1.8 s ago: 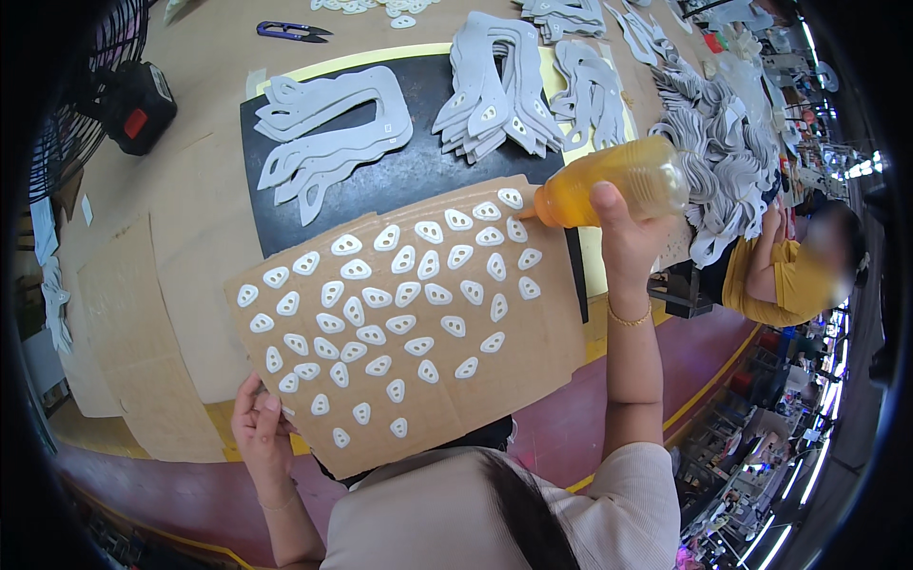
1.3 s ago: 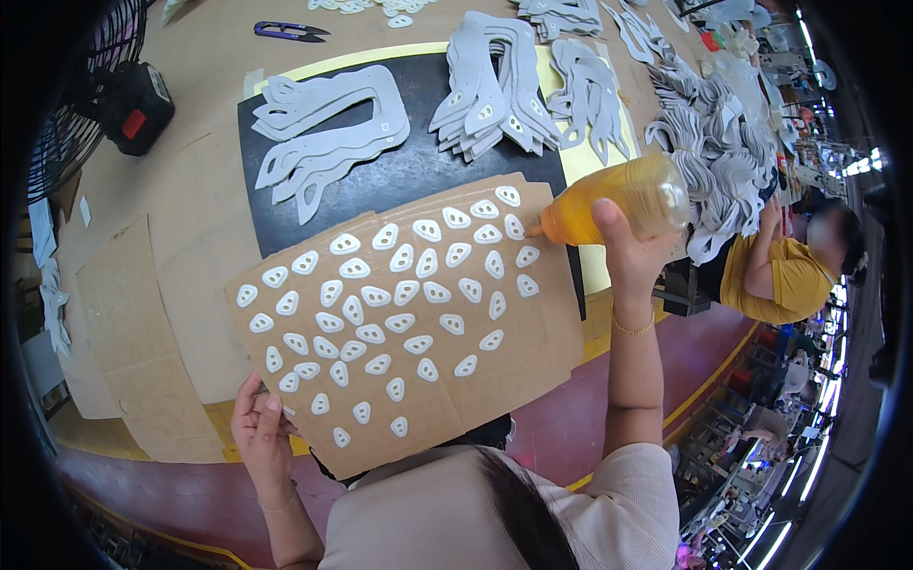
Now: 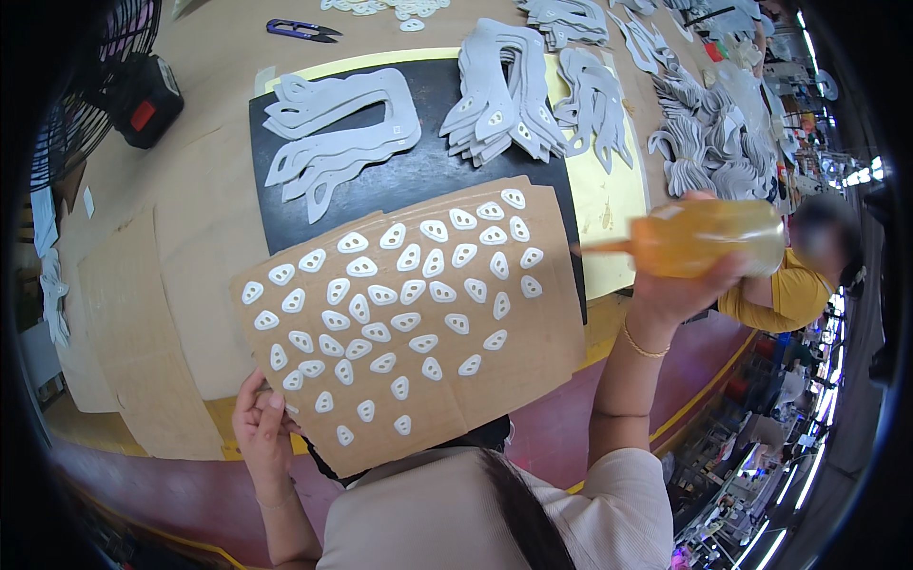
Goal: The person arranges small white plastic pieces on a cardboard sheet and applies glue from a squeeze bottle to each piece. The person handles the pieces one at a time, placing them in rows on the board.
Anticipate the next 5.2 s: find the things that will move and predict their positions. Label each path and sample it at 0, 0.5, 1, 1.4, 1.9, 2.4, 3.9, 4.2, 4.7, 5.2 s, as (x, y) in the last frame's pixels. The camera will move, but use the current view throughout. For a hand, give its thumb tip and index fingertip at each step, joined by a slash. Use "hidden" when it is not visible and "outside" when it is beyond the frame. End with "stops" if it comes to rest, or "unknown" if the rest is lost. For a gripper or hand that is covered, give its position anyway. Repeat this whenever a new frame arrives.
amber glue squeeze bottle: (699, 239) (632, 227) (617, 217) (600, 247) (632, 229) (631, 240) (632, 265) (621, 272) (643, 272) (627, 279)
right hand: (717, 259)/(709, 193) (629, 225)/(638, 207) (600, 216)/(617, 195) (548, 262)/(590, 217) (615, 230)/(634, 208) (614, 241)/(638, 217) (629, 267)/(648, 239) (608, 276)/(640, 243) (655, 279)/(661, 241) (623, 281)/(642, 252)

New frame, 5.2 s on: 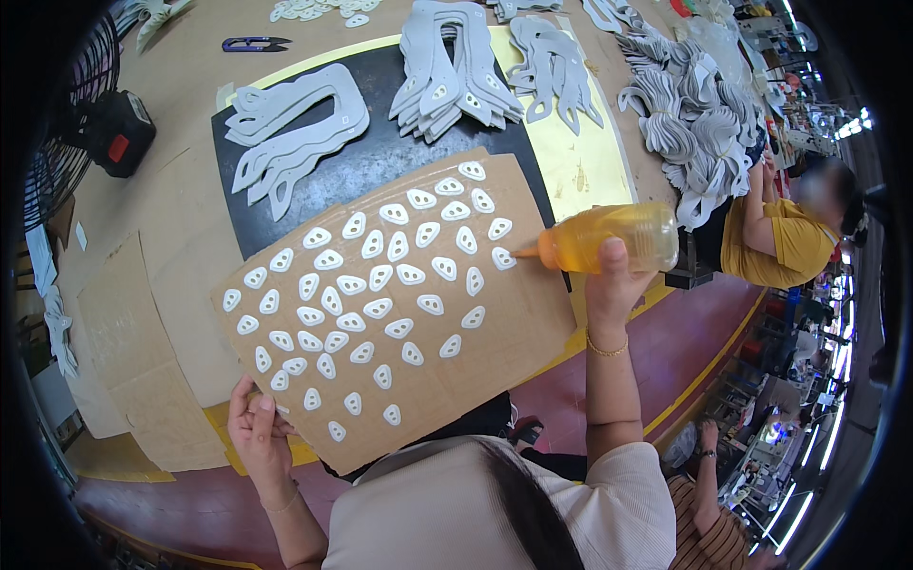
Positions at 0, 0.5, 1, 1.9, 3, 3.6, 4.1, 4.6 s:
amber glue squeeze bottle: (606, 239) (581, 241) (618, 248) (600, 273) (575, 252) (578, 270) (559, 217) (540, 224)
right hand: (600, 241)/(620, 211) (534, 257)/(573, 214) (612, 254)/(628, 215) (571, 285)/(608, 234) (550, 262)/(583, 220) (572, 277)/(597, 221) (539, 220)/(558, 192) (489, 251)/(517, 201)

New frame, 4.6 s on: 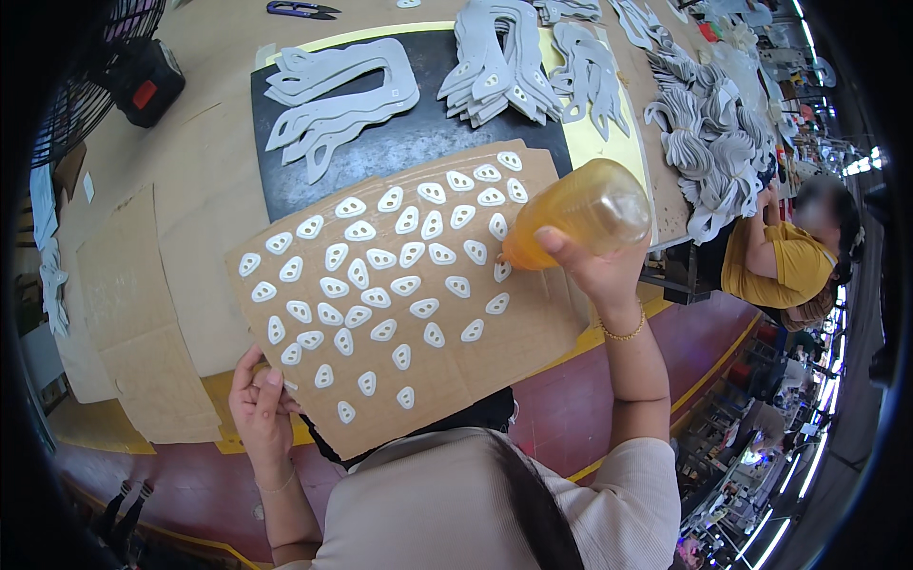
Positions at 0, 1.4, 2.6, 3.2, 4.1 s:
amber glue squeeze bottle: (578, 217) (582, 255) (593, 263) (576, 337) (573, 325)
right hand: (528, 237)/(556, 193) (561, 267)/(584, 227) (564, 276)/(592, 237) (523, 355)/(564, 295) (549, 349)/(572, 284)

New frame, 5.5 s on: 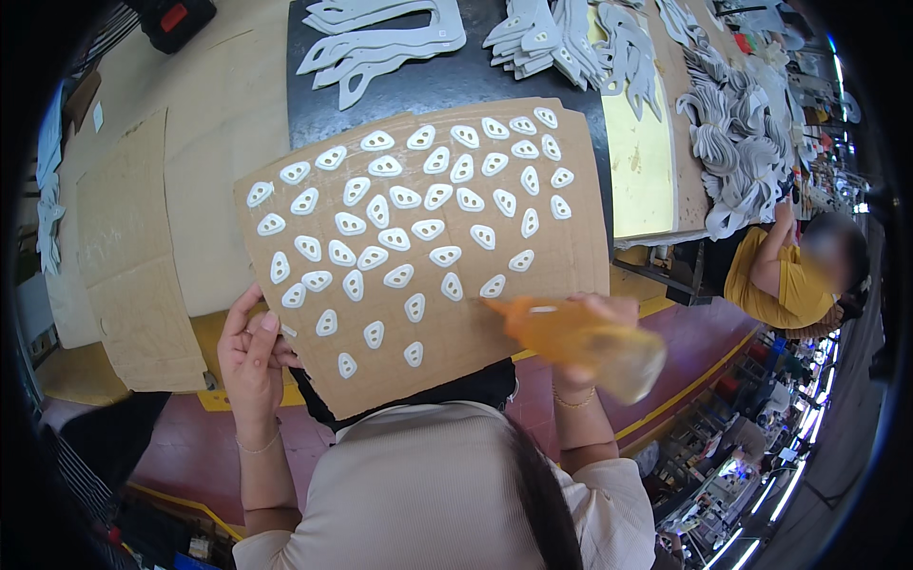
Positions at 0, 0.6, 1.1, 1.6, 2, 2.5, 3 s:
amber glue squeeze bottle: (585, 341) (604, 247) (580, 239) (670, 233) (563, 233) (552, 241) (560, 287)
left hand: (266, 313)/(264, 282) (266, 314)/(262, 284) (267, 314)/(263, 283) (266, 315)/(266, 283) (271, 326)/(271, 294) (279, 336)/(283, 307) (280, 337)/(284, 310)
right hand: (557, 367)/(598, 291) (593, 255)/(616, 212) (551, 257)/(581, 207) (705, 243)/(647, 189) (530, 252)/(558, 196) (513, 267)/(540, 211) (529, 312)/(547, 240)

